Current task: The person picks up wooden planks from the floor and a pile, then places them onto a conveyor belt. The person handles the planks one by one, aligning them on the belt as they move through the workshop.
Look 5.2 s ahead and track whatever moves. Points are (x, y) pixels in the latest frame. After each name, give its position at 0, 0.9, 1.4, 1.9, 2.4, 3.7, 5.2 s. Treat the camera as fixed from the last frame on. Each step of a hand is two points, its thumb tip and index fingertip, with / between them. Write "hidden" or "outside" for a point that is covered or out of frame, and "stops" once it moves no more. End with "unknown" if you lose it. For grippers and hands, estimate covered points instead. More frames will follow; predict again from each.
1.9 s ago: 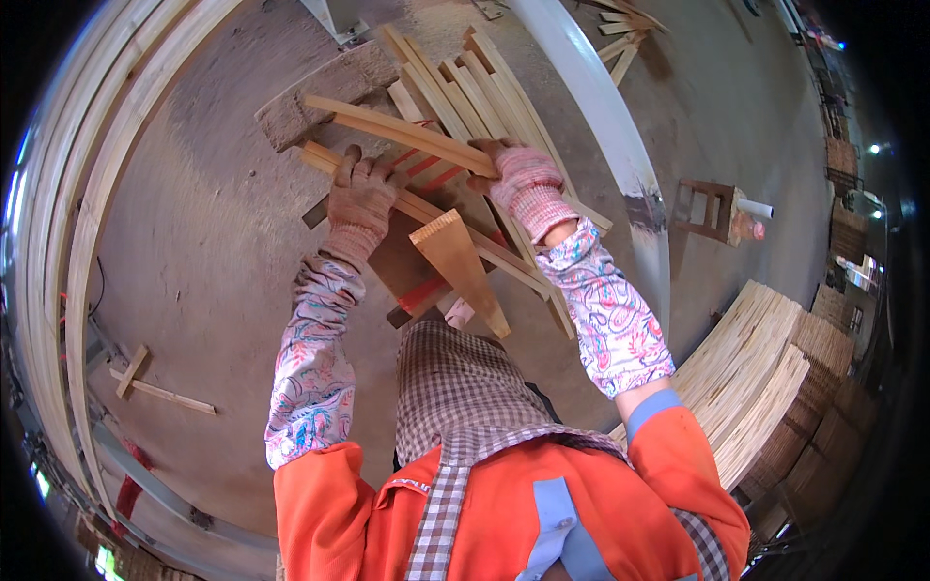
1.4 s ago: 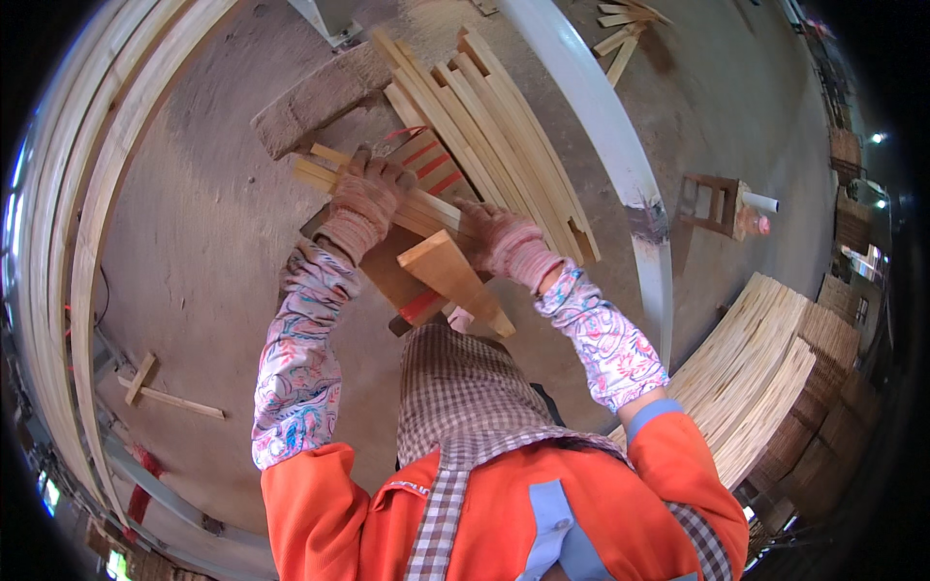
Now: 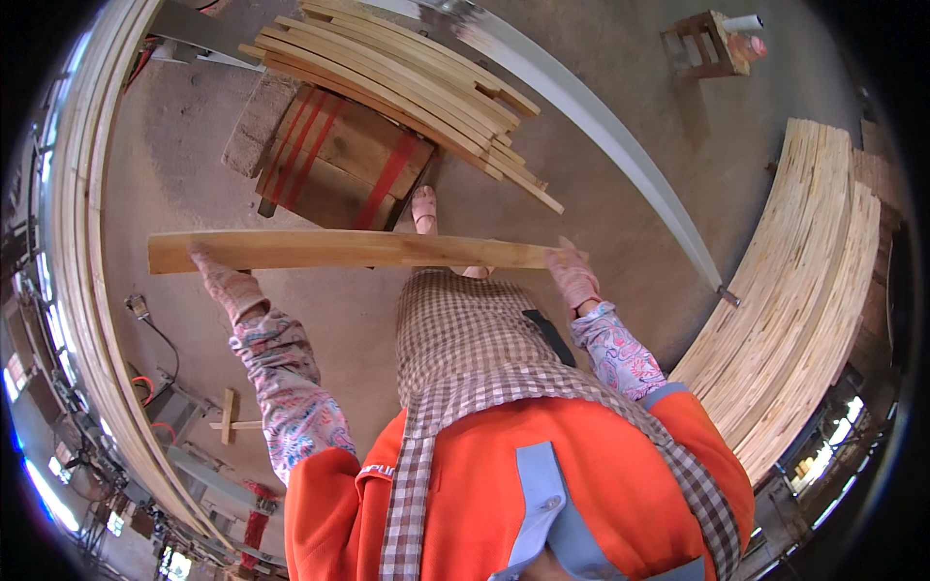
wide finger-jointed plank: (378, 250) (420, 228) (413, 243) (407, 250) (399, 242) (365, 139) (375, 150)
left hand: (191, 246)/(203, 241) (194, 182)/(201, 195) (242, 157)/(216, 192) (229, 156)/(214, 183) (228, 146)/(214, 167) (157, 170)/(203, 65) (390, 179)/(399, 129)
right hand: (546, 256)/(562, 236) (605, 279)/(592, 272) (591, 307)/(580, 307) (570, 314)/(560, 315) (575, 334)/(567, 335) (649, 294)/(650, 281) (542, 286)/(549, 243)

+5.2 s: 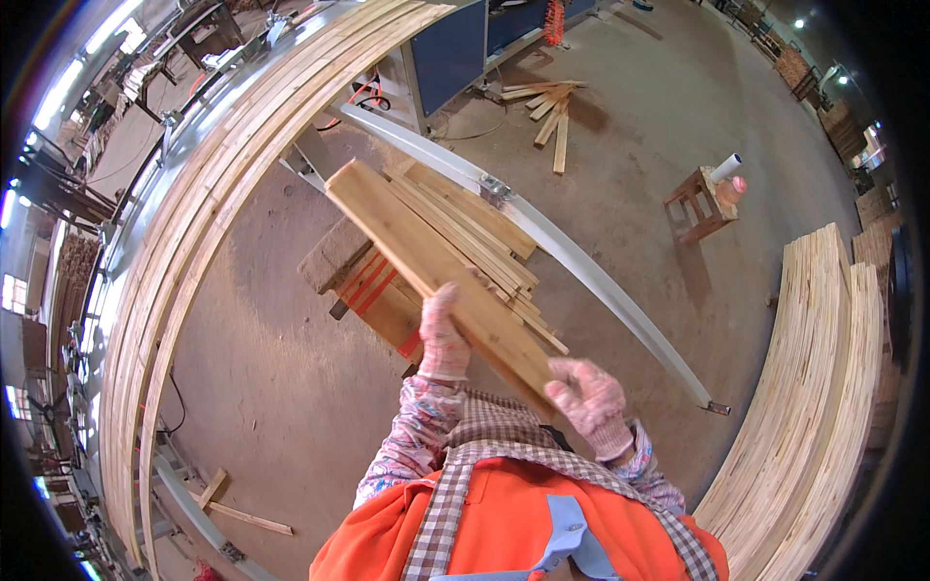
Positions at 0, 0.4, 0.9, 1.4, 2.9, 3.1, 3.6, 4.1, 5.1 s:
wide finger-jointed plank: (443, 279) (388, 267) (395, 290) (387, 298) (384, 316) (384, 314) (389, 311) (397, 290) hidden
short wooden plank: hidden hidden (408, 231) (403, 253) (398, 310) (400, 309) (399, 303) (399, 275) hidden
flat brown wooden plank: (475, 212) (475, 212) (475, 212) (475, 212) (466, 218) (469, 212) (406, 268) (405, 248) hidden
left hand: (453, 292)/(461, 268) (398, 287)/(389, 294) (420, 294)/(376, 292) (406, 299)/(370, 302) (416, 296)/(357, 293) (417, 296)/(359, 296) (417, 292)/(361, 293) (431, 301)/(400, 312) (543, 567)/(547, 566)
right hand: (546, 389)/(553, 363) (445, 336)/(455, 311) (443, 310)/(451, 286) (444, 305)/(442, 270) (524, 266)/(519, 251) (528, 243)/(532, 236) (470, 321)/(470, 304) (449, 300)/(454, 288) (391, 533)/(367, 521)

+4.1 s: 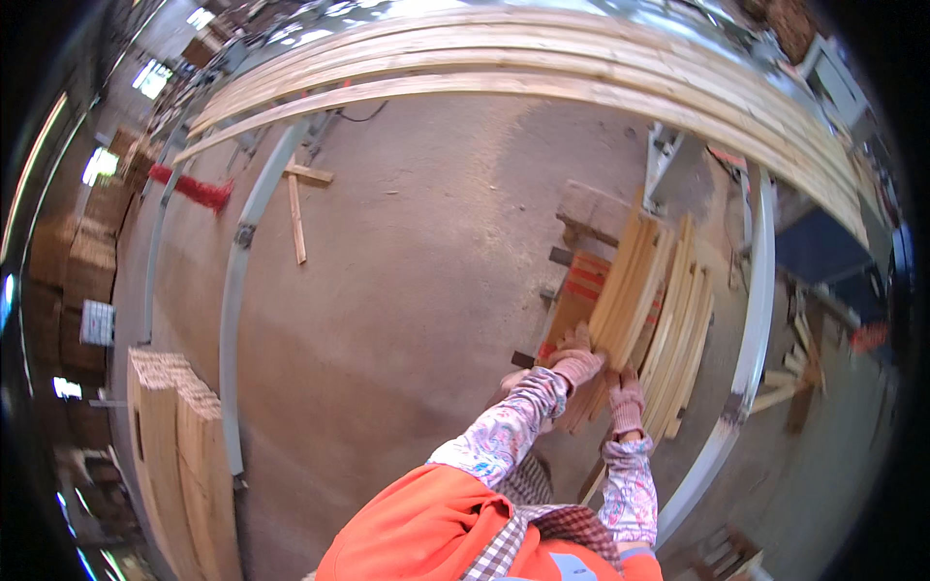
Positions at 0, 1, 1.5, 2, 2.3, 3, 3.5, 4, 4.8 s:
left hand: (606, 355)/(581, 323) (352, 529)/(353, 530) (383, 518)/(389, 516) (318, 510)/(327, 510) (282, 498)/(289, 497) (253, 455)/(261, 455) (229, 384)/(237, 388) (209, 321)/(217, 321) (238, 275)/(243, 284)
right hand: (612, 371)/(623, 367) (343, 403)/(344, 374) (262, 404)/(258, 367) (280, 394)/(274, 364) (302, 385)/(303, 359) (299, 407)/(300, 394) (283, 348)/(285, 334) (225, 221)/(228, 204) (286, 242)/(298, 237)

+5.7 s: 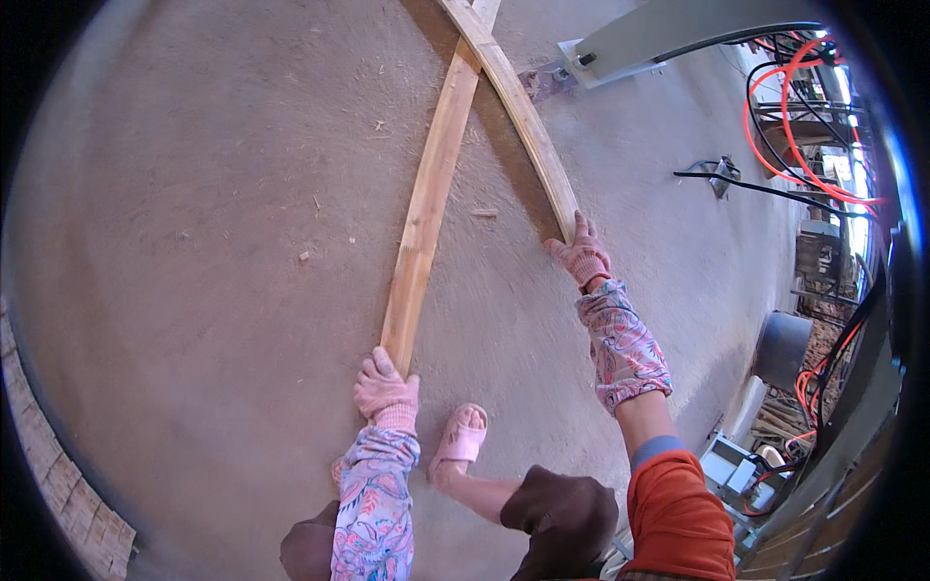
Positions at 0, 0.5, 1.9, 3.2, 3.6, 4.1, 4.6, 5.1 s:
long pine plank: (429, 196) (426, 200) outside outside hidden hidden hidden outside
long finger-jointed pine plank: (516, 102) (544, 178) outside outside hidden hidden outside outside
left hand: (418, 383)/(372, 347) (410, 393)/(369, 363) outside unknown
right hand: (549, 246)/(580, 214) (564, 325)/(534, 328) outside outside outside outside outside outside

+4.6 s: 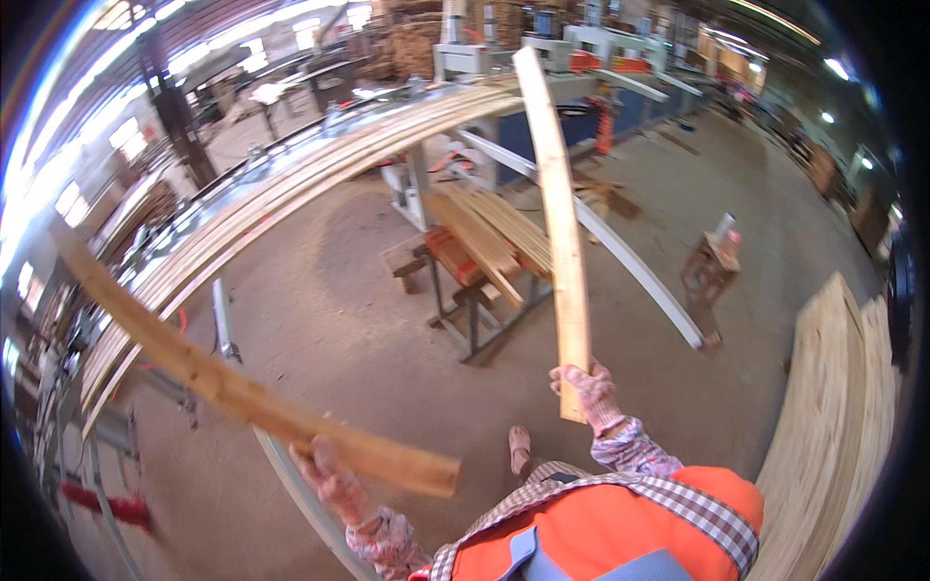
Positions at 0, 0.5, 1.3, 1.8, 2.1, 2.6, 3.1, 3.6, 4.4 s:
long pine plank: (225, 385) (283, 261) (267, 233) stops
long finger-jointed pine plank: (561, 225) (530, 193) (419, 286) (477, 421) (487, 455) (446, 340) (460, 284) (446, 268) (406, 220)
left hand: (317, 444)/(301, 428) (313, 259)/(310, 264) (290, 228)/(309, 240) (340, 400)/(317, 414) (339, 444)/(323, 459) (317, 280)/(326, 277) (331, 223)/(359, 214) (379, 221)/(406, 197) (422, 222)/(415, 213)
right hand: (570, 369)/(565, 364) (564, 292)/(556, 305) (560, 321)/(560, 340) (606, 392)/(620, 399) (602, 411)/(618, 426) (603, 393)/(615, 398) (607, 366)/(609, 389) (568, 328)/(571, 345) (469, 266)/(495, 257)

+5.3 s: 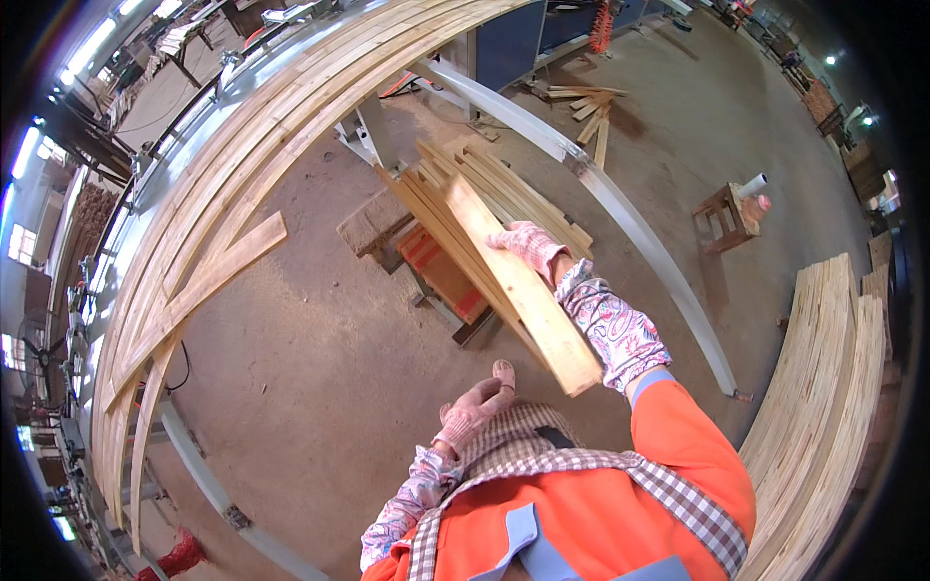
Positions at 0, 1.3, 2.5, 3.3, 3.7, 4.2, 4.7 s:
long pine plank: (186, 301) (185, 306) (432, 444) (455, 479) (444, 470) (454, 492) (429, 455)
left hand: (506, 392)/(499, 377) (452, 374)/(440, 353) (276, 435)/(291, 431) (308, 471)/(321, 479) (314, 464)/(327, 472) (339, 476)/(347, 488) (310, 421)/(318, 419)
right hand: (490, 241)/(497, 236) (280, 260)/(256, 220) (629, 427)/(616, 392) (627, 441)/(614, 421) (618, 438)/(605, 416) (604, 467)/(595, 455) (637, 468)/(625, 434)

